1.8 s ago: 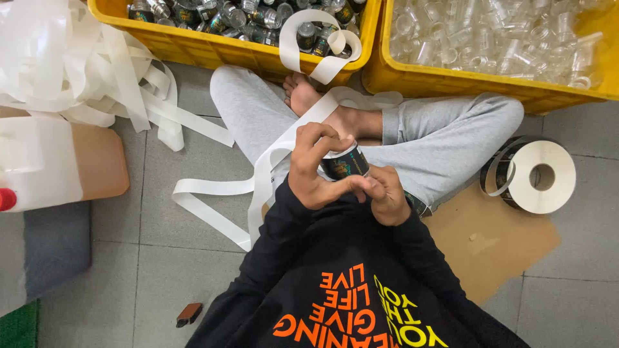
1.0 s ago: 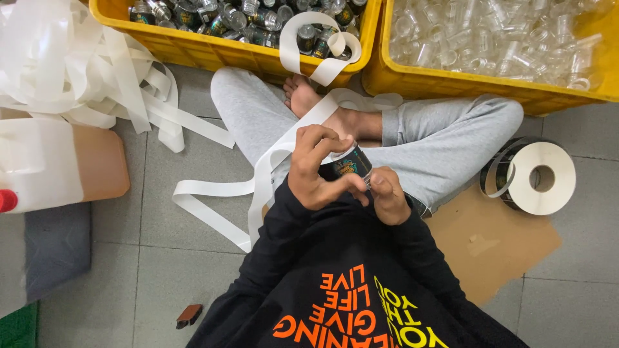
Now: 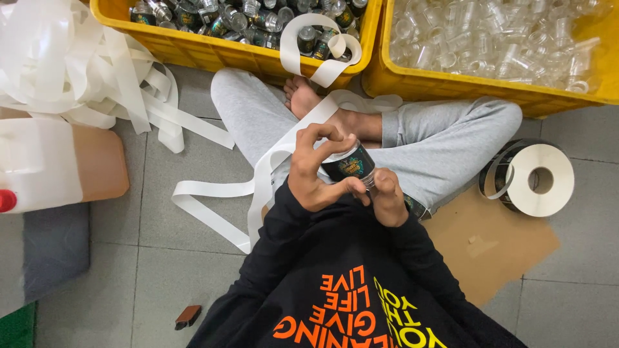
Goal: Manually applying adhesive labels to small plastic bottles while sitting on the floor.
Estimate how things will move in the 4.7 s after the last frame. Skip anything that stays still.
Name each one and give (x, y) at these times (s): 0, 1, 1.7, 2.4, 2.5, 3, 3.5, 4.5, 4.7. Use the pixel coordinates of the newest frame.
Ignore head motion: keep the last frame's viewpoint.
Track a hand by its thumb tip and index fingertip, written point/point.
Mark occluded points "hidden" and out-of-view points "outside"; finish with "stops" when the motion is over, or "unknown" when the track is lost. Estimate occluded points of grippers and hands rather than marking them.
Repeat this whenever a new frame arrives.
left hand: (370, 191)/(355, 142) (370, 191)/(351, 147) (350, 152)/(342, 148) (373, 181)/(342, 145) (368, 172)/(341, 146) (371, 174)/(342, 147) (365, 164)/(346, 146) (357, 156)/(344, 147) (371, 176)/(346, 144)
right hand: (375, 173)/(364, 194) (382, 169)/(357, 197) (389, 159)/(352, 183) (380, 157)/(356, 191) (382, 161)/(356, 193) (386, 159)/(358, 190) (386, 154)/(352, 186) (385, 157)/(350, 186) (381, 159)/(350, 193)

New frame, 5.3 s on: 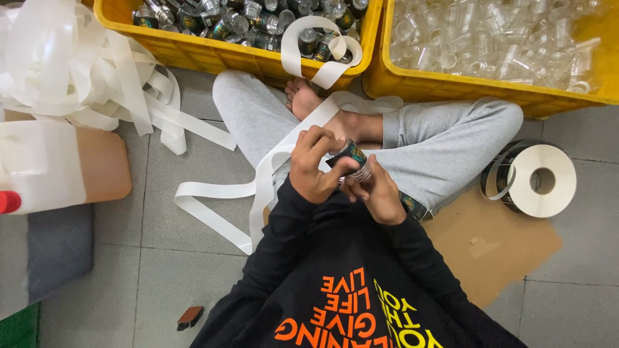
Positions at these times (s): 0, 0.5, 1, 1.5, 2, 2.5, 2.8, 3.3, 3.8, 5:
left hand: (363, 160)/(344, 149) (353, 150)/(346, 144) (365, 162)/(342, 141) (366, 166)/(343, 144) (370, 174)/(347, 143) (372, 175)/(349, 144) (345, 152)/(350, 143) (360, 163)/(347, 146) (351, 154)/(344, 148) (354, 170)/(333, 161)
right hand: (381, 155)/(350, 182) (380, 153)/(349, 181) (366, 164)/(358, 189) (369, 166)/(356, 191) (370, 167)/(357, 193) (373, 167)/(350, 188) (375, 167)/(349, 188) (374, 168)/(350, 187) (372, 166)/(355, 187) (347, 182)/(366, 171)

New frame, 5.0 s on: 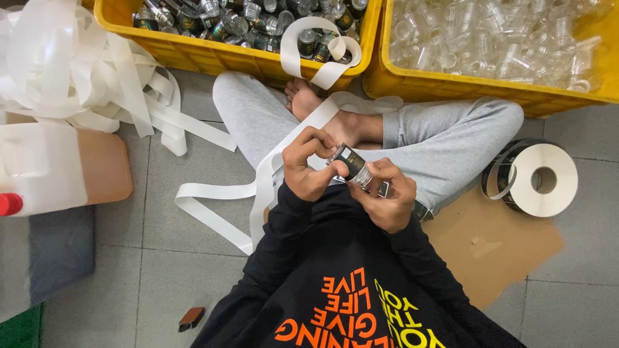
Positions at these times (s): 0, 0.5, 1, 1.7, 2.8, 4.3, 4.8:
small plastic bottle with black label: (353, 165) (356, 160) (361, 156) (360, 158) (365, 158) (363, 160) (326, 133)
white backing strip with labels: (277, 159) (277, 159) (277, 159) (277, 159) (277, 159) (277, 159) (323, 171)
left hand: (354, 170)/(333, 161) (349, 159)/(335, 156) (351, 154)/(342, 153) (353, 158)/(342, 155) (366, 167)/(345, 155) (355, 159)/(341, 161) (305, 127)/(306, 140)
right hand: (347, 182)/(366, 170) (350, 182)/(376, 162) (378, 159)/(358, 171) (359, 175)/(367, 171) (371, 170)/(372, 176) (365, 174)/(372, 178) (357, 168)/(357, 169)

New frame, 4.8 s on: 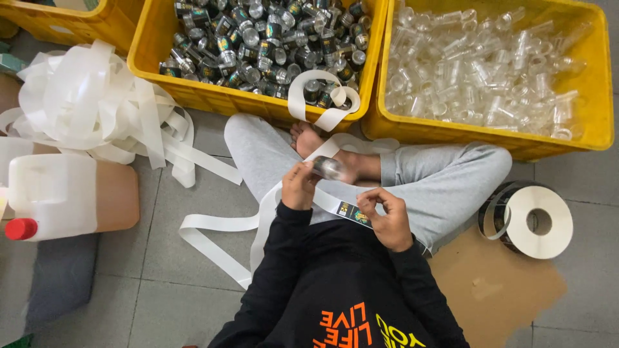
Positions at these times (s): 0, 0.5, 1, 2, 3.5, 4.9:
black adhesive label: (355, 215) (356, 214) (356, 215) (360, 206) (360, 206) (372, 186)
white backing strip with labels: (325, 201) (323, 198) (330, 208) (332, 193) (343, 195) (290, 192)
left hand: (309, 162)/(310, 174) (238, 76)/(244, 71) (339, 200)/(337, 179) (339, 187)/(341, 180) (345, 195)/(356, 187) (248, 186)/(246, 167)
right hand: (356, 200)/(357, 202) (357, 202)/(360, 199) (352, 223)/(360, 209) (354, 209)/(360, 190) (351, 204)/(357, 190) (375, 190)/(381, 188)

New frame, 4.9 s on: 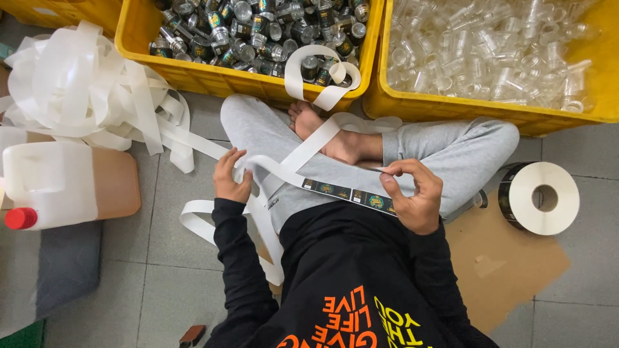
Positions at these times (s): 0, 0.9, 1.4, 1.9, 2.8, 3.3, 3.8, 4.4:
clear plastic bottle: hidden hidden hidden (426, 79) (380, 123) (359, 147) (363, 155) (369, 149)
black adhesive label: (375, 169) (358, 174) (327, 165) (323, 163) (331, 168) (337, 175) (337, 176) (335, 170)
white backing strip with labels: (290, 177) (264, 173) stops
left hand: (247, 171)/(244, 152) (363, 183)/(361, 164) (334, 177)/(323, 155) (326, 181)/(317, 153) (338, 181)/(327, 157) (343, 192)/(335, 165) (345, 192)/(334, 165) (341, 185)/(333, 166)
right hand: (379, 174)/(385, 172) (361, 179)/(369, 171) (412, 85)/(419, 84) (416, 85)/(425, 77) (375, 136)/(393, 117) (380, 157)/(379, 129) (379, 160)/(369, 126) (366, 164)/(385, 143)

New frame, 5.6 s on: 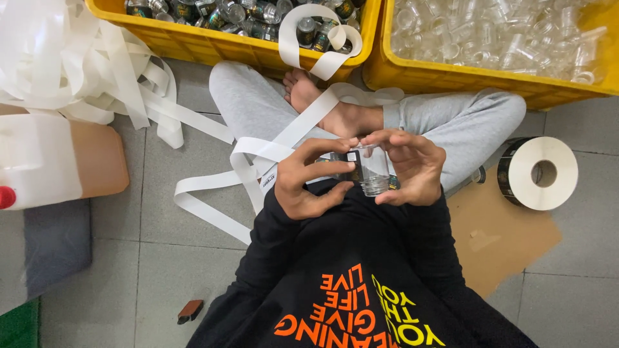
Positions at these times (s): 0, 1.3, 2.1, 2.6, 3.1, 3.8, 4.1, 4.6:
clear plastic bottle: (372, 169) (375, 176) (376, 178) (375, 178) (375, 178) (374, 178) (369, 180) (364, 186)
black adhesive label: (353, 164) (358, 171) (358, 173) (358, 173) (358, 173) (359, 173) (350, 174) (347, 181)
left hand: (357, 183)/(357, 166) (357, 189)/(362, 176) (354, 189)/(361, 176) (358, 189)/(363, 176) (357, 189)/(364, 176) (362, 198)/(363, 174) (365, 189)/(359, 153) (358, 176)/(352, 152)
right hand: (372, 205)/(388, 141) (379, 209)/(395, 153) (381, 210)/(398, 158) (380, 209)/(398, 159) (379, 210)/(398, 160) (378, 211)/(398, 161) (374, 212)/(391, 161) (376, 219)/(385, 157)

